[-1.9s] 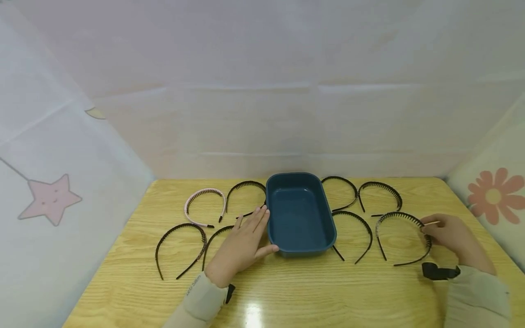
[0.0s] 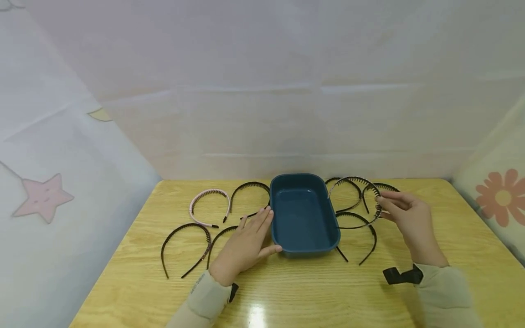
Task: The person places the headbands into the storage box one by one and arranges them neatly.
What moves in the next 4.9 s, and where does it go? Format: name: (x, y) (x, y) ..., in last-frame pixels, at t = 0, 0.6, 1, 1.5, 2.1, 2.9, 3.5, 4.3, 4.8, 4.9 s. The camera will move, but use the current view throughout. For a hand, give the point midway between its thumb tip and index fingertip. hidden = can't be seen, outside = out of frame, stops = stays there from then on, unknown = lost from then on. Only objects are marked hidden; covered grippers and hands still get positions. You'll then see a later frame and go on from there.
black toothed headband: (354, 202) (327, 203) (306, 208) (295, 214) (295, 217) stops
right hand: (372, 196) (340, 191) (316, 195) (304, 199) (303, 200) (336, 189) (388, 188) (406, 208) (397, 210) (397, 211)

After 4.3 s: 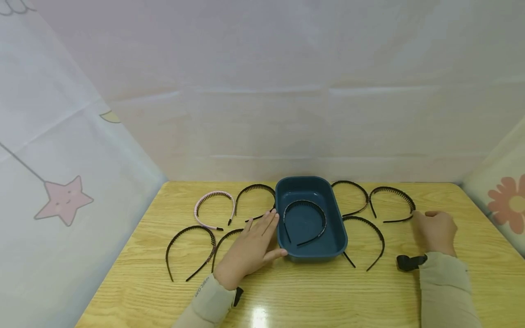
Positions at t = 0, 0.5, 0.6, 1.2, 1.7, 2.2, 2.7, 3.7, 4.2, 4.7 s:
black toothed headband: (392, 204) (392, 204) (392, 204) (391, 211) (393, 211) (397, 208) (394, 196) (353, 183) (322, 193) (309, 204)
right hand: (415, 213) (405, 215) (405, 215) (409, 217) (408, 213) (410, 204) (410, 194) (370, 185) (336, 195) (322, 203)

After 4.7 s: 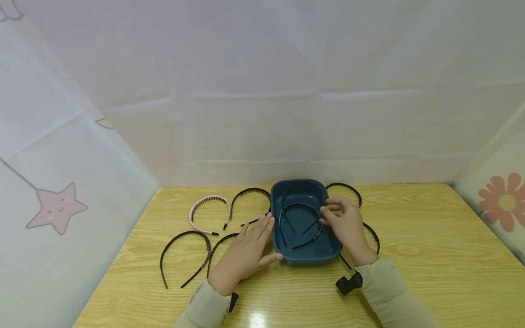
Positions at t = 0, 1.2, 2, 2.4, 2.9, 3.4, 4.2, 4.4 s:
black toothed headband: (304, 206) (299, 220) stops
black toothed headband: (358, 244) (358, 244) (358, 244) (358, 244) (358, 243) (360, 236) (365, 215) (368, 209)
right hand: (316, 205) (316, 206) (352, 211) (361, 223) (364, 230) (368, 225) (380, 207) (382, 203)

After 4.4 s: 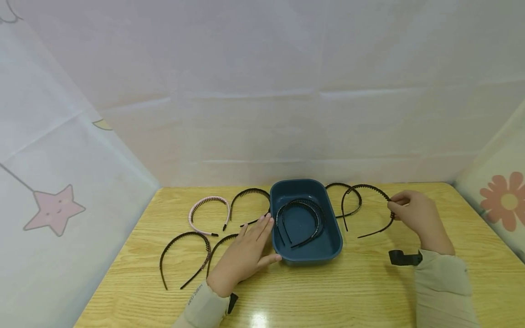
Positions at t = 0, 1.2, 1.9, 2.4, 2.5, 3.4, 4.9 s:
black toothed headband: (367, 210) (333, 199) (311, 212) (301, 228) stops
right hand: (382, 203) (348, 195) (326, 206) (316, 215) (314, 216) (312, 218) (355, 204)

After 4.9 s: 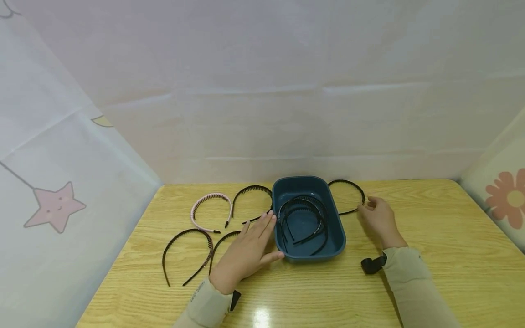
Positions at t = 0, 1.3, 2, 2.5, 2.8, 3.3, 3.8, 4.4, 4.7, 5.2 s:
black toothed headband: (345, 197) (348, 202) (348, 204) (350, 197) (351, 191) (350, 182) (331, 190) (310, 216) (305, 222) (304, 228)
right hand: (358, 201) (357, 210) (359, 199) (362, 187) (365, 180) (367, 172) (348, 179) (324, 202) (317, 209) (316, 214)

